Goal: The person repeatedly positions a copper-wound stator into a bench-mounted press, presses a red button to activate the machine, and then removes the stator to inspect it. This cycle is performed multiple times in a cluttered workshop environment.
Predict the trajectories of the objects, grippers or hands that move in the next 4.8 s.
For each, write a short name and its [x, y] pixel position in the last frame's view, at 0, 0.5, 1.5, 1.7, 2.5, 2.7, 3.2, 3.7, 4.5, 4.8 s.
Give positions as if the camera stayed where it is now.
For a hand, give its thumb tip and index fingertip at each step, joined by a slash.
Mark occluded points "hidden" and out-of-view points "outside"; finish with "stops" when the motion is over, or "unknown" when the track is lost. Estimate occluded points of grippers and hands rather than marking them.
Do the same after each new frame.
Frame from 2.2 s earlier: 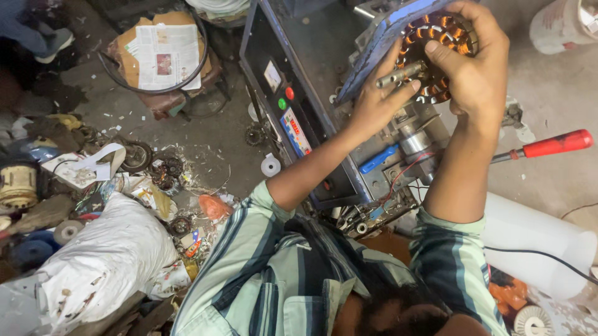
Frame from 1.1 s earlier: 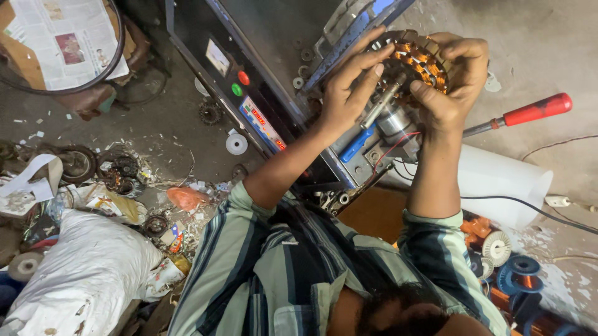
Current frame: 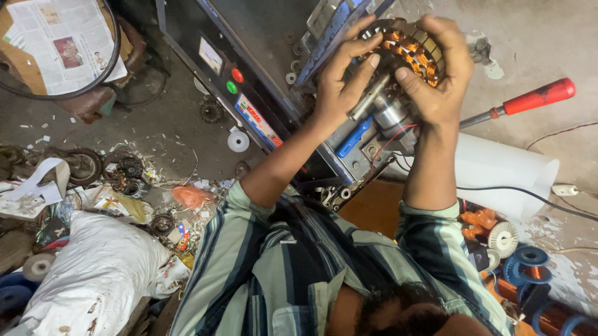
copper-wound stator with metal shaft: [400, 58] [396, 58] [410, 59] [408, 55] [399, 48] [402, 46] [416, 46] [407, 52] [400, 43] [400, 43]
left hand: [374, 59]/[379, 38] [375, 57]/[376, 35] [397, 26]/[409, 10] [378, 26]/[395, 12] [375, 37]/[385, 26] [373, 35]/[392, 25] [376, 38]/[395, 26] [247, 98]/[248, 86] [216, 90]/[208, 76] [222, 91]/[222, 79]
right hand: [399, 73]/[429, 22] [400, 73]/[416, 26] [423, 72]/[444, 12] [422, 66]/[442, 3] [407, 50]/[412, 0] [407, 45]/[407, 16] [425, 33]/[436, 35] [424, 42]/[432, 43] [418, 43]/[424, 43] [416, 37]/[421, 38]

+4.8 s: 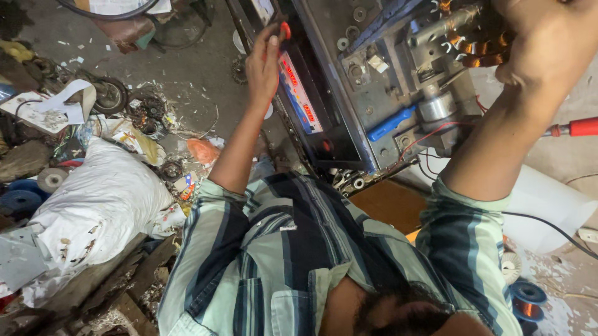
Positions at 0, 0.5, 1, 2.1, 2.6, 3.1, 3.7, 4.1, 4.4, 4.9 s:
copper-wound stator with metal shaft: [486, 23] [496, 6] [487, 9] [488, 11] [487, 17] [486, 21] [494, 24] [493, 21] [490, 20] [488, 23]
left hand: [272, 38]/[275, 25] [412, 60]/[415, 28] outside outside outside outside [437, 6]/outside [440, 0]/outside [437, 0]/outside [433, 2]/outside
right hand: [507, 20]/[513, 22] [501, 1]/outside [497, 1]/outside outside [495, 5]/outside [496, 7]/outside [508, 8]/outside [500, 8]/outside [501, 2]/outside [499, 6]/outside

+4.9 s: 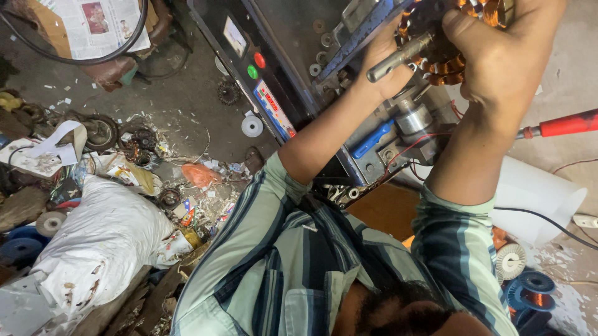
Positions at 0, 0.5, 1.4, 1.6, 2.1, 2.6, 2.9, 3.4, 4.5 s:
copper-wound stator with metal shaft: [448, 35] [449, 35] [459, 41] [459, 41] [461, 41] [461, 41] [457, 42] [461, 41] [451, 38]
left hand: [398, 17]/[413, 6] [395, 17]/[413, 11] [410, 27]/[431, 26] [412, 26]/[431, 26] [409, 28]/[432, 24] [411, 27]/[432, 18] [408, 26]/[429, 20] [409, 29]/[431, 23] [424, 38]/[422, 24]
right hand: [452, 22]/[468, 10] [452, 23]/[470, 9] [466, 28]/[483, 10] [468, 30]/[485, 8] [468, 27]/[487, 4] [466, 26]/[485, 9] [461, 22]/[477, 16] [468, 27]/[484, 19] [456, 34]/[450, 17]

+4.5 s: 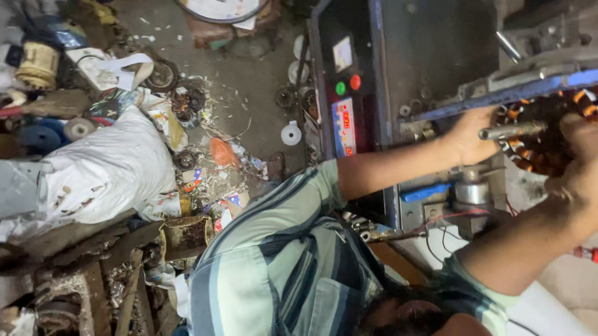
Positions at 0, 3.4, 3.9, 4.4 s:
copper-wound stator with metal shaft: [549, 131] [555, 113] [588, 120] [583, 113]
right hand: [564, 127]/[565, 111] [563, 108]/[587, 78] [593, 106]/outside [585, 107]/outside

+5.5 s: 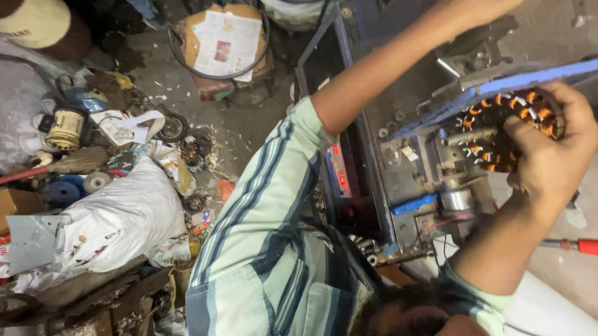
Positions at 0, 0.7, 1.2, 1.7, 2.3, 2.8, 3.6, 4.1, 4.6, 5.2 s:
copper-wound stator with metal shaft: [509, 131] [511, 136] [501, 125] [487, 157] [489, 162] [480, 162] [488, 170] [483, 174] [483, 169] [486, 168]
right hand: [513, 123]/[540, 89] [514, 124]/[513, 107] [497, 127]/[523, 92] [483, 166]/[522, 145] [484, 166]/[532, 137] [475, 170]/[508, 150] [468, 182]/[512, 156] [460, 183]/[499, 154] [462, 182]/[517, 155] [467, 182]/[512, 153]

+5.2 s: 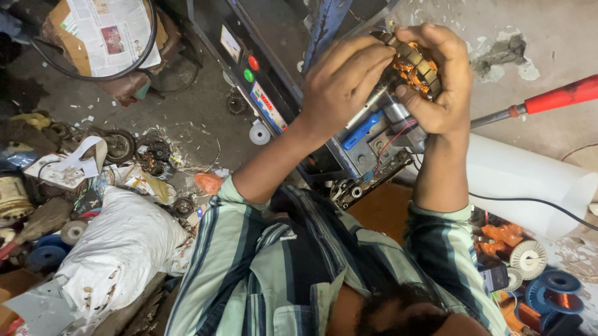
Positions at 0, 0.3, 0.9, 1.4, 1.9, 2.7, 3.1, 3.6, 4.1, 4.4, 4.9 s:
copper-wound stator with metal shaft: [406, 67] [405, 68] [406, 69] [403, 80] [389, 92] [393, 91] [397, 87] [410, 82] [399, 82] [401, 78] [398, 69]
left hand: [386, 62]/[389, 47] [378, 68]/[387, 51] [378, 76]/[392, 51] [375, 49]/[382, 33] [367, 64]/[373, 55] [367, 61]/[377, 47] [363, 70]/[367, 59] [376, 79]/[374, 64] [377, 72]/[372, 64] [387, 54]/[385, 43] [384, 51]/[384, 41]
right hand: [398, 88]/[428, 34] [399, 92]/[423, 37] [406, 90]/[414, 39] [399, 98]/[405, 57] [394, 113]/[390, 85] [395, 111]/[391, 82] [393, 105]/[400, 75] [401, 103]/[414, 65] [397, 111]/[413, 48] [391, 102]/[404, 44] [404, 91]/[404, 35]

